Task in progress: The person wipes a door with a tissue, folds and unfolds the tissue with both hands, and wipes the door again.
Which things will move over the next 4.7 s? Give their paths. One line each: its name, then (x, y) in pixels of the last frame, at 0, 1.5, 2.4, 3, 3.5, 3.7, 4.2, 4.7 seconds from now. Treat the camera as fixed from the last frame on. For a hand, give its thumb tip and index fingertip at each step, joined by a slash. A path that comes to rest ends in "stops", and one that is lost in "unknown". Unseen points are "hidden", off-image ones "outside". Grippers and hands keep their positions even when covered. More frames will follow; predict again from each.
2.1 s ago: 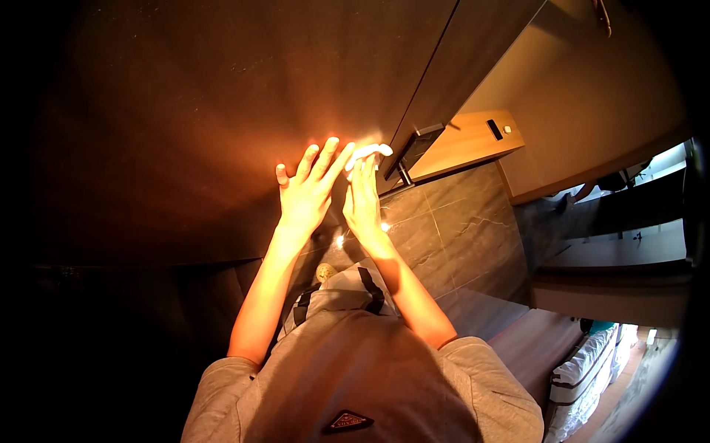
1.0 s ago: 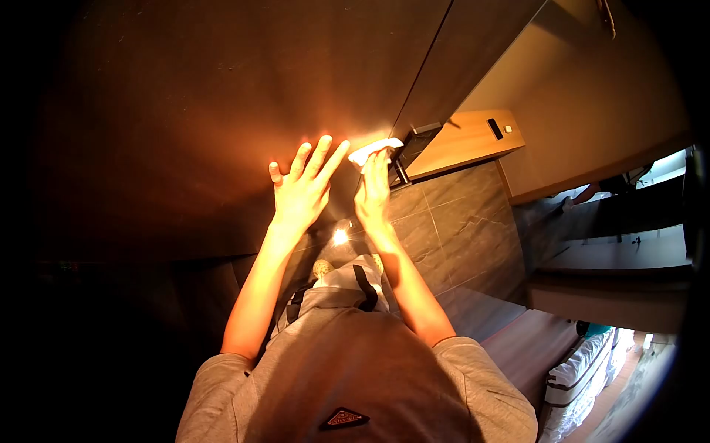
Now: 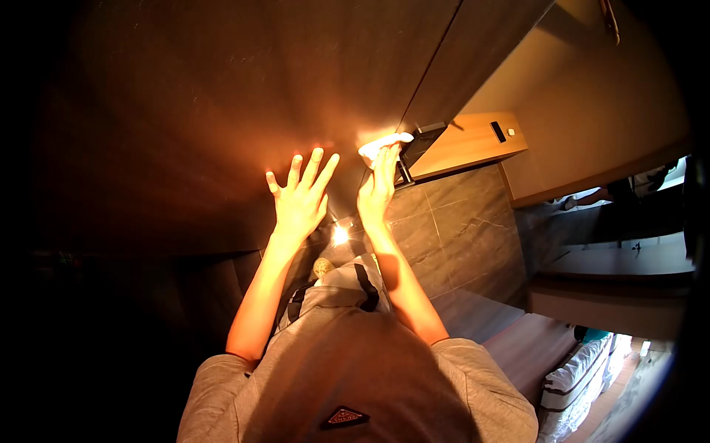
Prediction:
white tissue: (383, 145) (384, 146) (398, 149) (404, 139) (396, 152) (396, 141) (388, 146) (369, 156)
left hand: (321, 187)/(335, 158) (318, 189)/(334, 159) (322, 190)/(341, 160) (328, 195)/(347, 163) stops
right hand: (376, 168)/(381, 145) (376, 170)/(384, 146) (392, 170)/(402, 149) (397, 161)/(403, 140) (387, 169)/(397, 150) (387, 162)/(397, 142) (383, 169)/(387, 149) (364, 179)/(367, 157)

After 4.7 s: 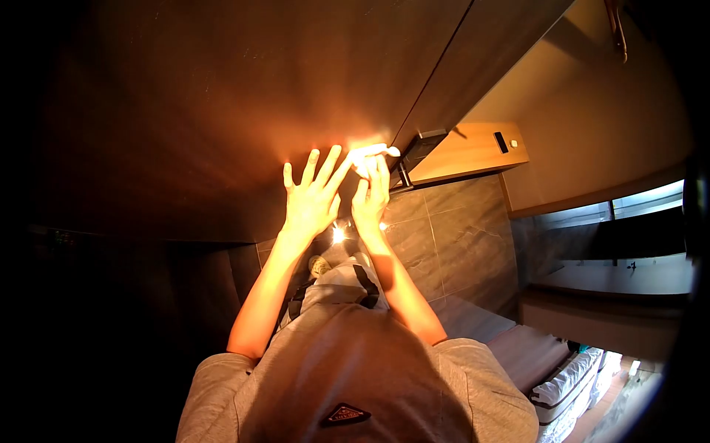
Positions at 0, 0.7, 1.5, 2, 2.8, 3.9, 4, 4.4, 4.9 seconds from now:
white tissue: (372, 156) (360, 158) (378, 153) (356, 166) (360, 153) (356, 144) (348, 144) (345, 147) (332, 160)
left hand: (332, 192)/(349, 160) (340, 196)/(353, 163) (344, 189)/(356, 151) (327, 187)/(334, 149) (328, 187)/(336, 152) (305, 161)/(319, 134) (306, 159)/(322, 134) (309, 158)/(319, 134) (303, 160)/(319, 135)
right hand: (365, 177)/(369, 157) (367, 177)/(362, 156) (380, 171)/(375, 156) (367, 181)/(351, 166) (370, 161)/(362, 148) (361, 162)/(358, 146) (355, 163)/(350, 146) (353, 164)/(345, 150) (347, 174)/(334, 164)

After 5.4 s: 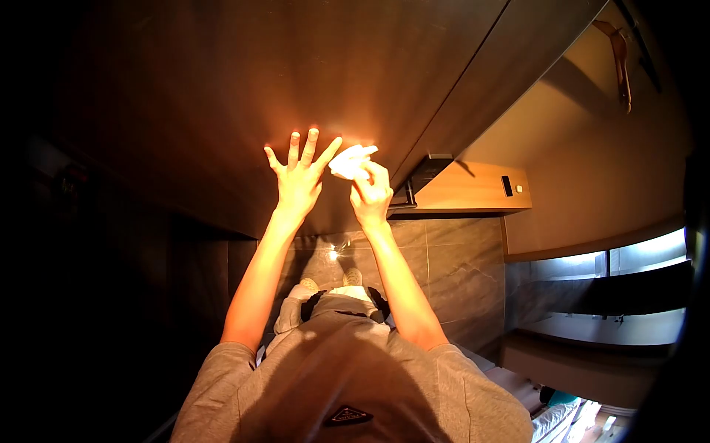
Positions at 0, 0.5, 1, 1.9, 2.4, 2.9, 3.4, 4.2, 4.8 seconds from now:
white tissue: (352, 161) (337, 176) (347, 185) (384, 158) (350, 171) (348, 169) (345, 162) (329, 155) (329, 167)
left hand: (313, 164)/(339, 141) (336, 178)/(339, 165) (345, 197)/(342, 181) (305, 179)/(311, 151) (294, 159)/(309, 134) (294, 158)/(309, 134) (293, 157)/(308, 134) (291, 156)/(307, 135) (285, 161)/(301, 141)
right hand: (359, 179)/(354, 167) (337, 204)/(343, 181) (352, 184)/(357, 177) (371, 174)/(385, 153) (338, 191)/(324, 177) (335, 190)/(322, 175) (327, 184)/(315, 167) (326, 172)/(316, 160) (318, 184)/(311, 172)

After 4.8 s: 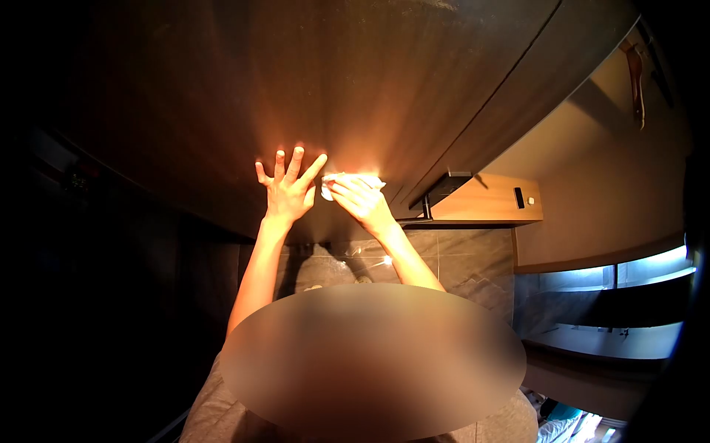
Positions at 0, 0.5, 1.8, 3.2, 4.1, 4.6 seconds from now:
white tissue: (353, 184) (351, 181) (340, 184) (381, 180) (417, 173) (413, 177)
left hand: (308, 176)/(325, 156) (306, 179)/(318, 155) (296, 188)/(303, 157) (294, 191)/(300, 157) (330, 189)/(338, 164) (331, 194)/(340, 166)
right hand: (341, 200)/(335, 188) (340, 199)/(333, 187) (330, 196)/(324, 186) (390, 193)/(392, 179) (415, 182)/(417, 174) (414, 186)/(414, 178)

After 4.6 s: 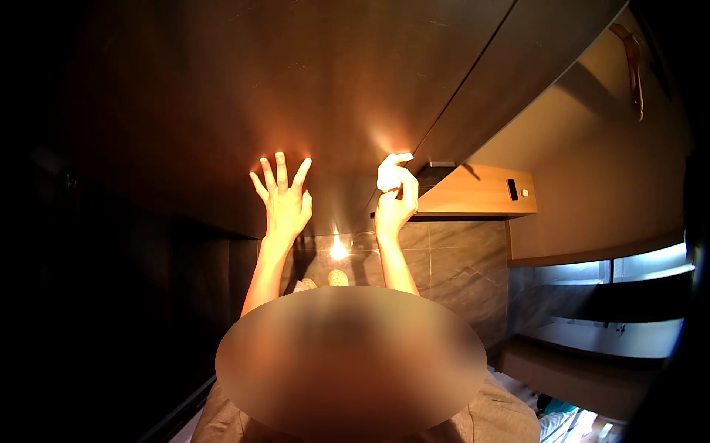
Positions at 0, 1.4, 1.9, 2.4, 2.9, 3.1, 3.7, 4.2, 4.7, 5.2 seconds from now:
white tissue: (392, 171) (282, 176) (324, 177) (271, 170) (261, 169) (285, 168) (268, 169) (307, 195) (266, 170) (319, 157)
left hand: (304, 191)/(310, 161) (270, 187)/(270, 161) (250, 182)/(253, 159) (252, 183)/(254, 158) (250, 183)/(249, 160) (241, 179)/(241, 157) (238, 180)/(241, 159) (231, 185)/(234, 165) (228, 178)/(229, 156) (228, 179)/(231, 156)
right hand: (393, 181)/(393, 172) (279, 188)/(285, 172) (332, 187)/(334, 176) (274, 181)/(272, 170) (263, 175)/(261, 166) (286, 176)/(288, 165) (267, 171)/(266, 167) (313, 193)/(319, 187) (259, 184)/(250, 164) (309, 173)/(324, 150)

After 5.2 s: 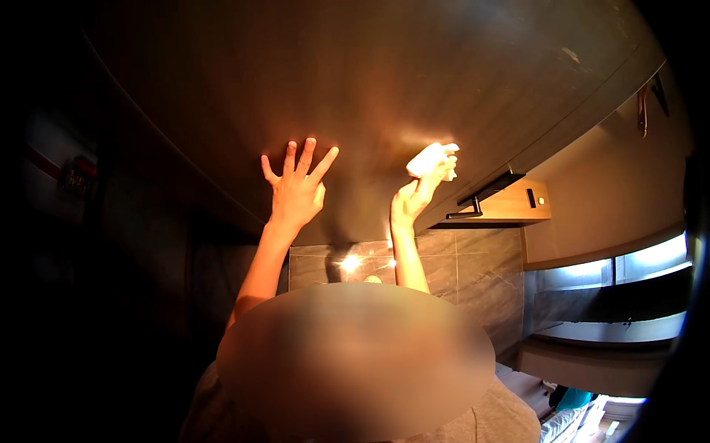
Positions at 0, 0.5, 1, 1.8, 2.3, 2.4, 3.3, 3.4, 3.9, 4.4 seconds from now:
white tissue: (432, 162) (369, 165) (365, 165) (338, 165) (357, 150) (365, 144) (348, 166) (349, 167) (359, 152) (362, 152)
left hand: (316, 180)/(335, 151) (340, 199)/(352, 171) (393, 195)/(370, 156) (351, 174)/(323, 149) (369, 161)/(381, 139) (381, 160)/(395, 137) (353, 181)/(373, 160) (350, 178)/(372, 158) (366, 163)/(385, 145) (374, 164)/(388, 143)
right hand: (417, 177)/(441, 154) (357, 189)/(353, 160) (419, 194)/(414, 170) (424, 206)/(420, 188) (421, 197)/(416, 180) (422, 195)/(418, 179) (399, 192)/(407, 159) (396, 192)/(406, 160) (389, 196)/(398, 163) (400, 192)/(414, 159)

